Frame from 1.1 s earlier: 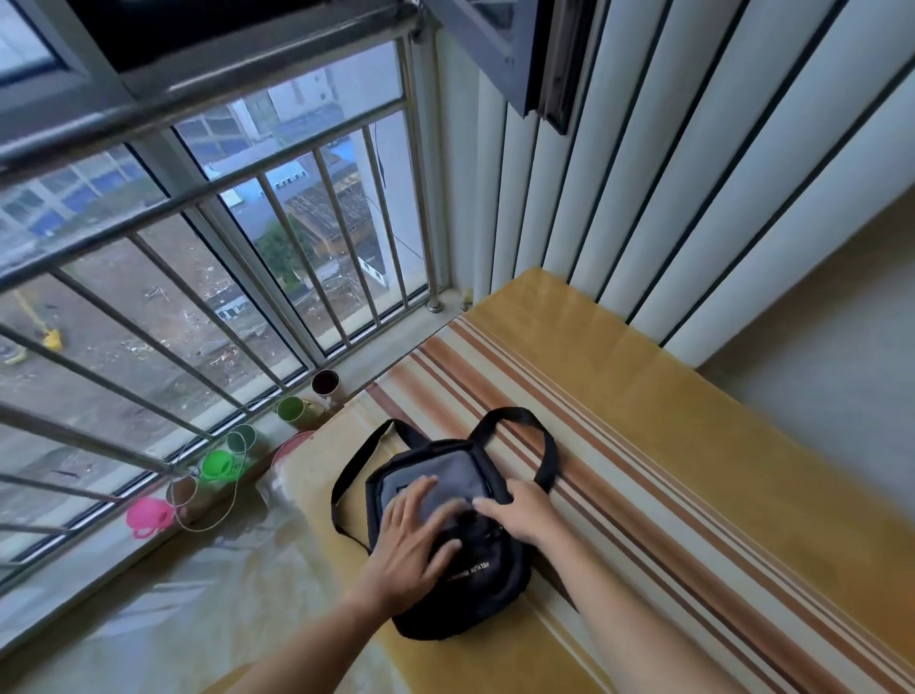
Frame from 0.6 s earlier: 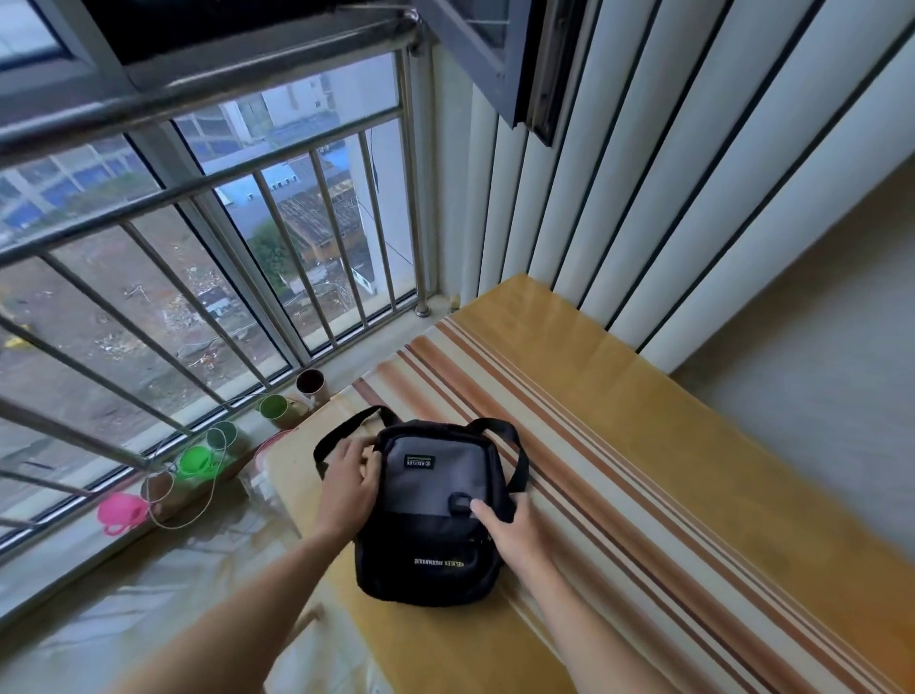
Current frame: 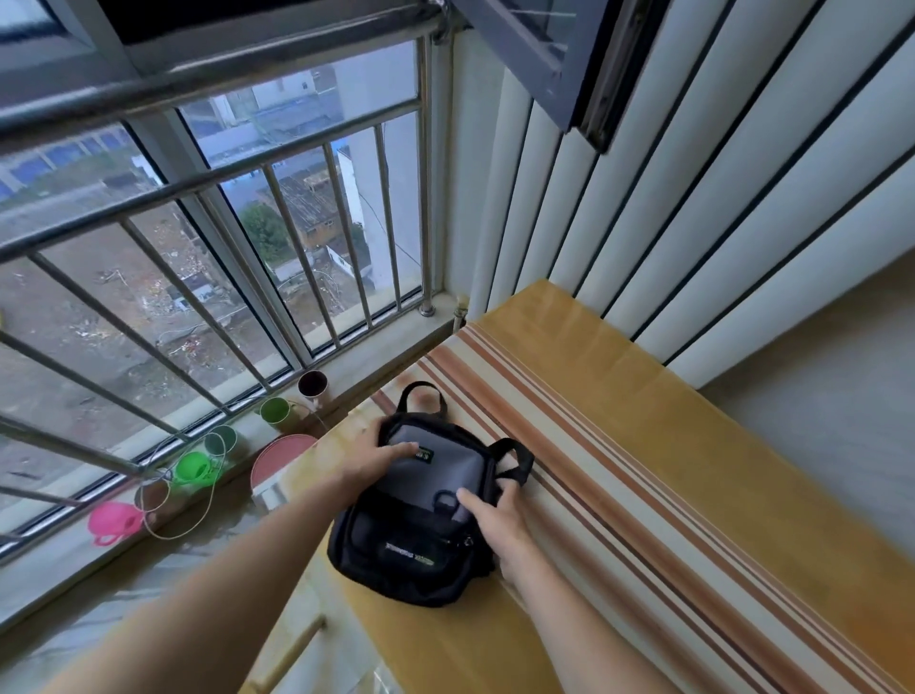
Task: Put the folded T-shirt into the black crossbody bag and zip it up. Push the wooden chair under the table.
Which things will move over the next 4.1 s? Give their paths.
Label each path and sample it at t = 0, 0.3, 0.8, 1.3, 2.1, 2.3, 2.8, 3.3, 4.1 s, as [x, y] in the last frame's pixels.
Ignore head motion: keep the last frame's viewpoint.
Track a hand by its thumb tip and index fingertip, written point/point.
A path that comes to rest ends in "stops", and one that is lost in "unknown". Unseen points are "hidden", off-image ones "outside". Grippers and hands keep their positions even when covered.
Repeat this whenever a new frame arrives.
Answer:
black and gray crossbody bag: [416, 508] [403, 489] stops
left hand: [421, 444]/[402, 424] [410, 470]/[383, 395] [410, 480]/[410, 457] [326, 634]/[335, 577] outside outside outside outside outside
right hand: [461, 491]/[487, 479] [445, 476]/[489, 469] [419, 484]/[432, 449] [461, 624]/[472, 620] outside outside outside outside outside

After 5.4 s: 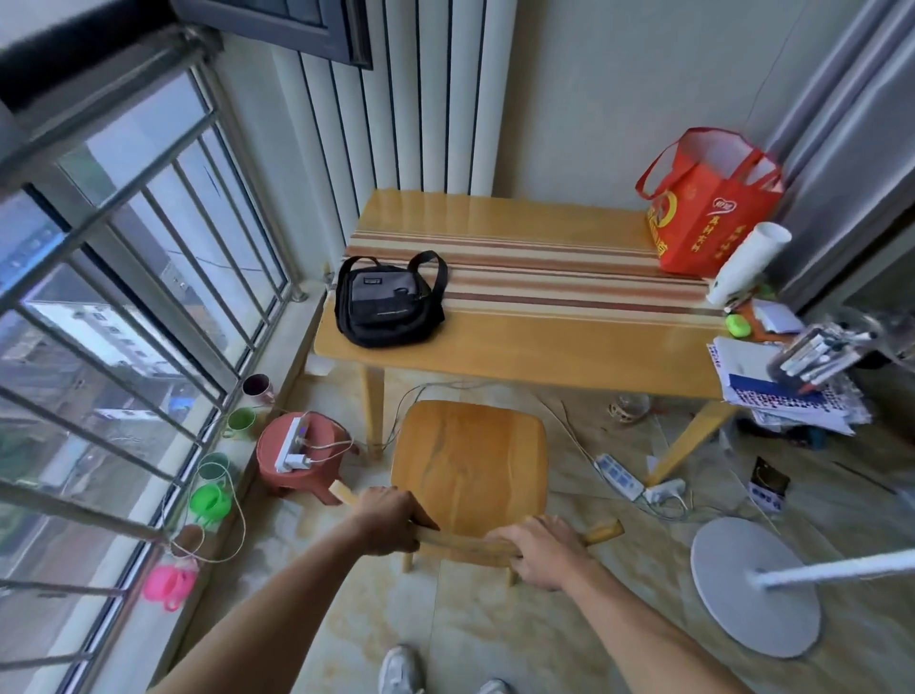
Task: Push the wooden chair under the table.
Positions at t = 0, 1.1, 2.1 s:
wooden spindle-back chair: [467, 498] [480, 440] [478, 427]
left hand: [416, 537]/[442, 519] [447, 409]/[463, 400] [442, 384]/[457, 372]
right hand: [518, 556]/[481, 527] [524, 422]/[502, 409] [530, 394]/[527, 384]

